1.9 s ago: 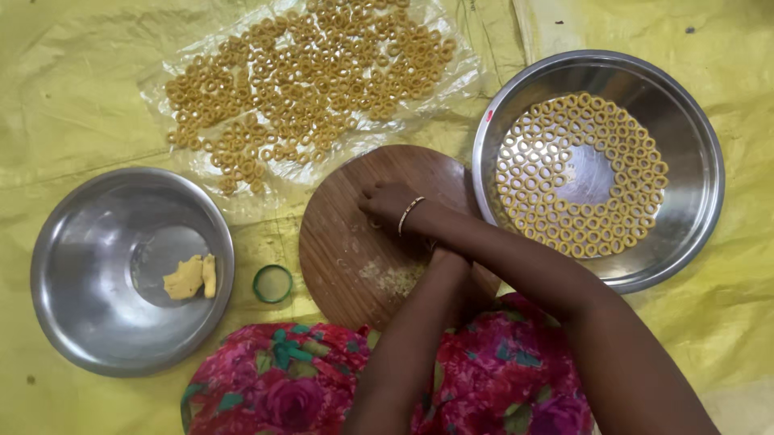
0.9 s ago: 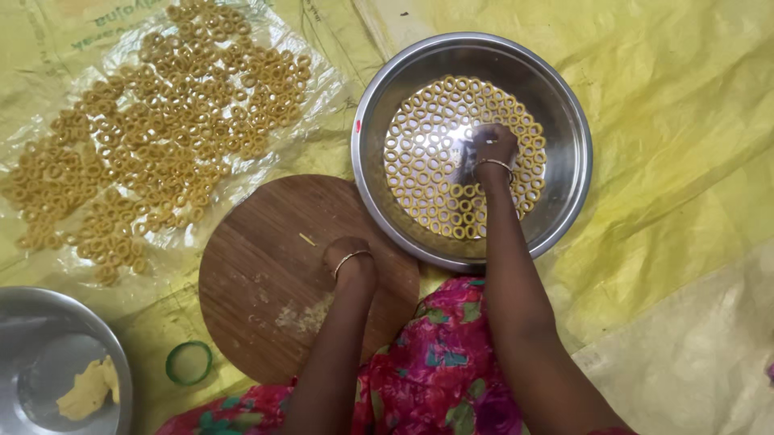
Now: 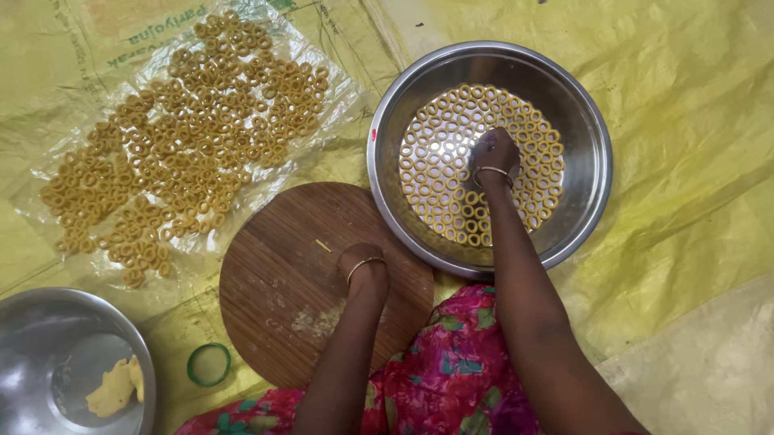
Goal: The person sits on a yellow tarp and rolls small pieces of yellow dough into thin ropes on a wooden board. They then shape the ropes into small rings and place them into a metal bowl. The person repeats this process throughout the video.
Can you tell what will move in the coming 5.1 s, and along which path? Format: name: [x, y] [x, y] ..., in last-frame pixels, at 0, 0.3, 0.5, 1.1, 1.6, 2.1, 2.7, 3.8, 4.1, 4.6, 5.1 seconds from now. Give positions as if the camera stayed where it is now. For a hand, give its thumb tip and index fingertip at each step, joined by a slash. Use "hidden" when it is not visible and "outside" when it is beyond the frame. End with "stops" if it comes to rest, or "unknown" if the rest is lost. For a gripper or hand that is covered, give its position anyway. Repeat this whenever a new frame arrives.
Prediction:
left hand: [369, 262]/[370, 259] [369, 262]/[369, 260] [368, 262]/[369, 261] [368, 262]/[368, 261] [376, 251]/[375, 250] [357, 281]/[355, 275] [226, 408]/[297, 298] outside outside [263, 264]/[237, 254] [263, 269]/[250, 260]
right hand: [484, 143]/[484, 140] [485, 142]/[483, 142] [485, 143]/[484, 141] [484, 153]/[480, 152] [390, 211]/[386, 204] [377, 234]/[371, 227] [375, 248]/[362, 237] [355, 255]/[349, 252] [354, 245]/[345, 242] [313, 170]/[303, 164] [256, 162]/[246, 128]

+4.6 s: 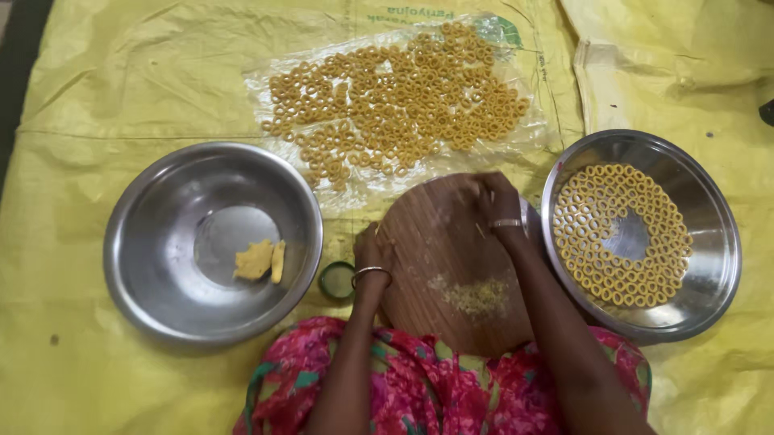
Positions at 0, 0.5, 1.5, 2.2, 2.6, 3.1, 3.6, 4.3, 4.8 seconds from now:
small piece of yellow dough: [278, 262] [278, 262] [278, 262] [278, 262] [278, 262] [278, 262] [267, 265] [253, 256] [359, 222]
left hand: [394, 240]/[377, 221] [389, 245]/[378, 232] [394, 245]/[382, 232] [395, 243]/[382, 230] [395, 244]/[384, 231] [401, 237]/[387, 224] [405, 244]/[388, 228] [408, 242]/[387, 228] [416, 244]/[379, 222]
right hand: [483, 186]/[476, 178] [415, 160]/[422, 131] [444, 131]/[455, 106] [480, 97]/[489, 88] [442, 94]/[455, 75] [372, 112]/[369, 96] [272, 287]/[273, 240] [265, 250]/[261, 246] [381, 212]/[364, 208]

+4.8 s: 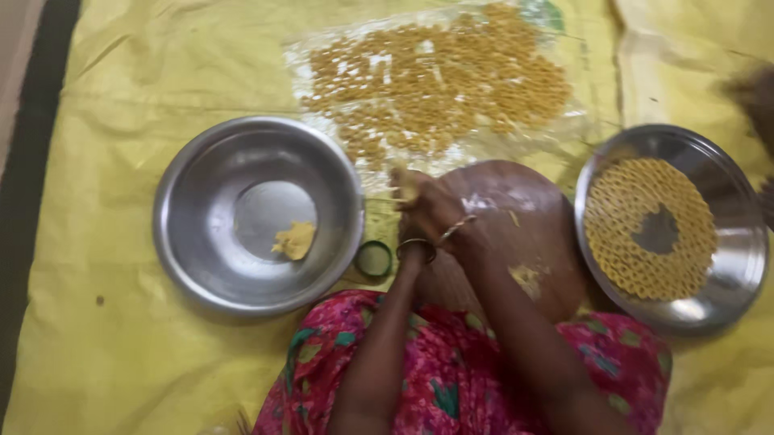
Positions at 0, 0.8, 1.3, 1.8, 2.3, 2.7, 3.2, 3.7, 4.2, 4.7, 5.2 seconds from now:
small piece of yellow dough: [405, 188] [554, 249] [549, 232] [544, 212] [547, 206] [551, 215] [535, 210] [541, 217] [549, 206] [541, 213] [543, 208]
left hand: [448, 220]/[411, 198] [457, 264]/[432, 217] [443, 244]/[429, 221] [441, 241]/[425, 219] [437, 240]/[422, 216] [438, 238]/[420, 218] [437, 231]/[418, 213] stops
right hand: [422, 182]/[404, 179] [537, 245]/[547, 231] [546, 235]/[539, 216] [528, 215]/[533, 202] [536, 215]/[532, 193] [536, 208]/[531, 207] [538, 210]/[532, 195] [537, 206]/[526, 205] [532, 215]/[535, 191] [535, 209]/[534, 198] [538, 213]/[533, 192]

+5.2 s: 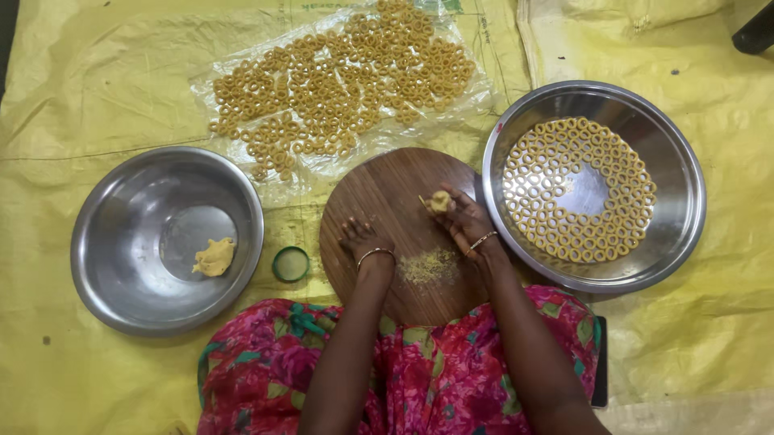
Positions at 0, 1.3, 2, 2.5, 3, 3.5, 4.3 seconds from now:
small piece of yellow dough: [439, 202] [461, 205] [449, 206] [451, 206] [445, 207] [463, 209] [458, 208]
right hand: [445, 206]/[443, 187] [458, 197]/[456, 200] [450, 207]/[446, 199] [457, 209]/[454, 197] [444, 213]/[444, 190] [455, 207]/[460, 201] [458, 207]/[457, 194]

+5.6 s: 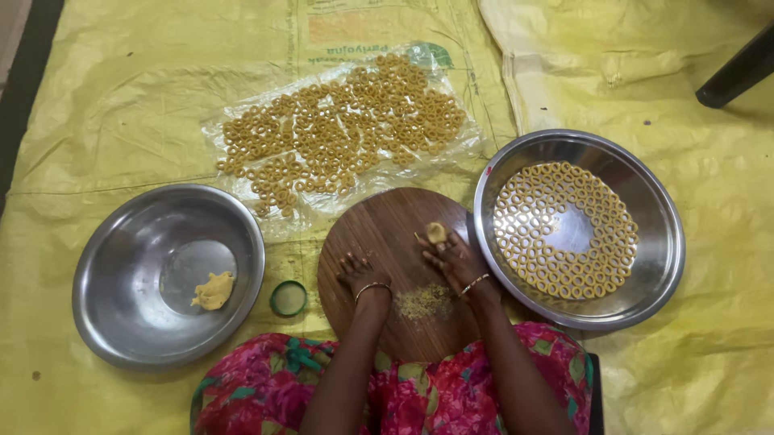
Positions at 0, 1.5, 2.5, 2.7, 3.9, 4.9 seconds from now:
small piece of yellow dough: [435, 233] hidden [406, 260] hidden hidden hidden
right hand: [444, 246]/[437, 234] [389, 245]/[390, 212] [396, 269]/[397, 235] [381, 209]/[386, 180] [403, 233]/[411, 202] [408, 243]/[403, 214]

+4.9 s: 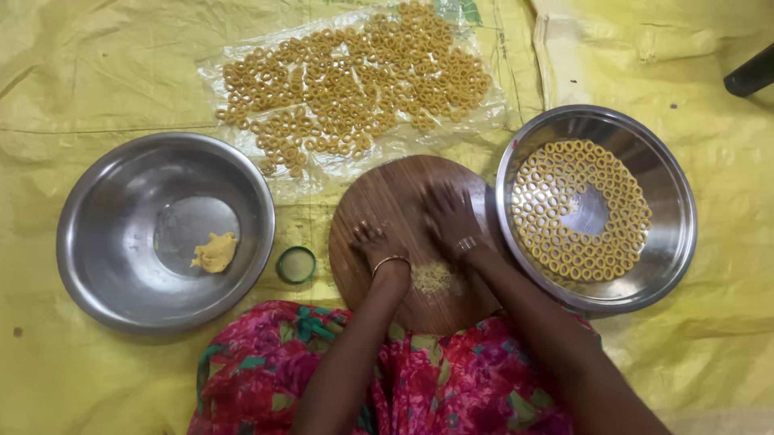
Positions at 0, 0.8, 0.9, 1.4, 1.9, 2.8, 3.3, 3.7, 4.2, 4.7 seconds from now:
small piece of yellow dough: hidden [445, 243] [444, 243] [438, 244] [451, 251] [450, 255] [428, 207] [441, 237] [428, 205] [442, 243]
right hand: [426, 220]/[424, 189] [424, 268]/[419, 235] [415, 227]/[413, 195] [415, 267]/[409, 239] [463, 256]/[458, 236] [437, 278]/[435, 244] [408, 182]/[412, 150] [424, 254]/[428, 221] [417, 188]/[425, 156] [420, 269]/[415, 243]

